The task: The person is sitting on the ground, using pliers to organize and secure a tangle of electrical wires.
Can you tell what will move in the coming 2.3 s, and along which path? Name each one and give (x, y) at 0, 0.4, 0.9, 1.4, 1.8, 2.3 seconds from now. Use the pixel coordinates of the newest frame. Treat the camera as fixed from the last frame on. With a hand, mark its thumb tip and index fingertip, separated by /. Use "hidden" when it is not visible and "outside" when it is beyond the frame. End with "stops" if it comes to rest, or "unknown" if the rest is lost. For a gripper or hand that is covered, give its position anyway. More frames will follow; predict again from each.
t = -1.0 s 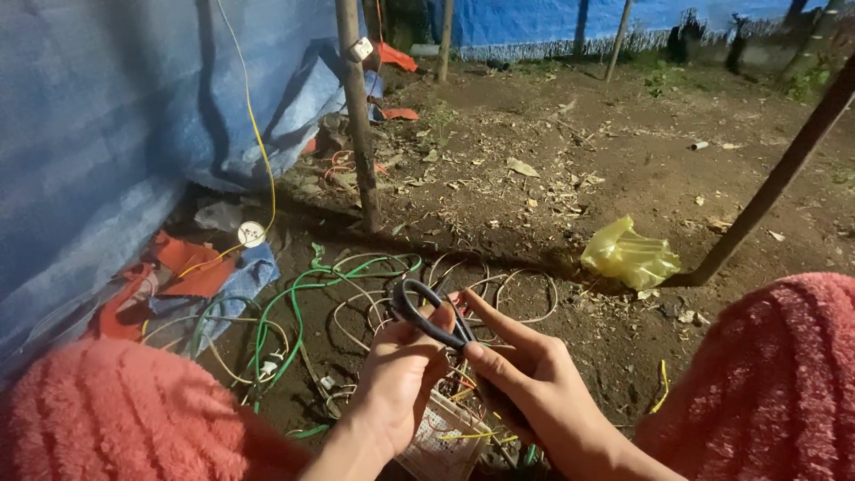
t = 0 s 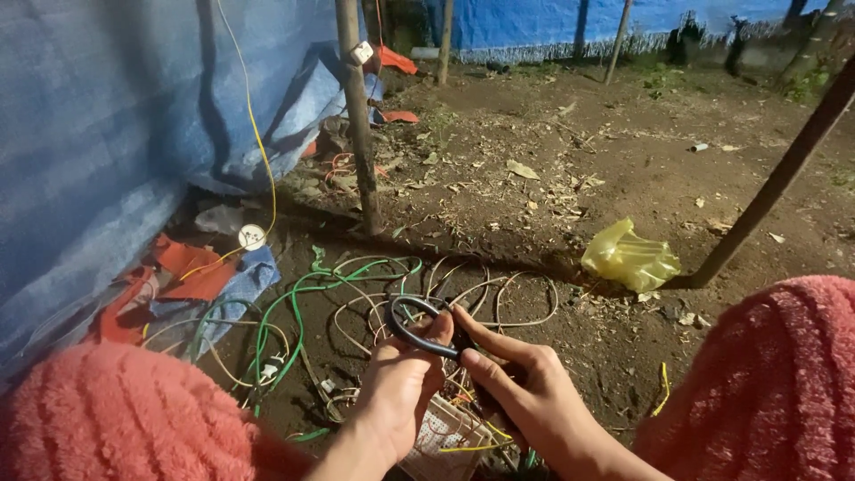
black scissors: (468, 355) (465, 353) (522, 327) (540, 334) (529, 338) (525, 343)
thin red wire: hidden hidden (445, 325) (444, 306) (449, 311) (452, 319)
left hand: (444, 321)/(454, 334) (444, 328)/(454, 337) (425, 309)/(461, 303) (426, 301)/(455, 289) (435, 320)/(443, 312) (441, 320)/(447, 309)
right hand: (466, 360)/(450, 316) (462, 370)/(447, 322) (529, 314)/(496, 293) (551, 301)/(497, 307) (536, 308)/(475, 289) (530, 311)/(547, 370)

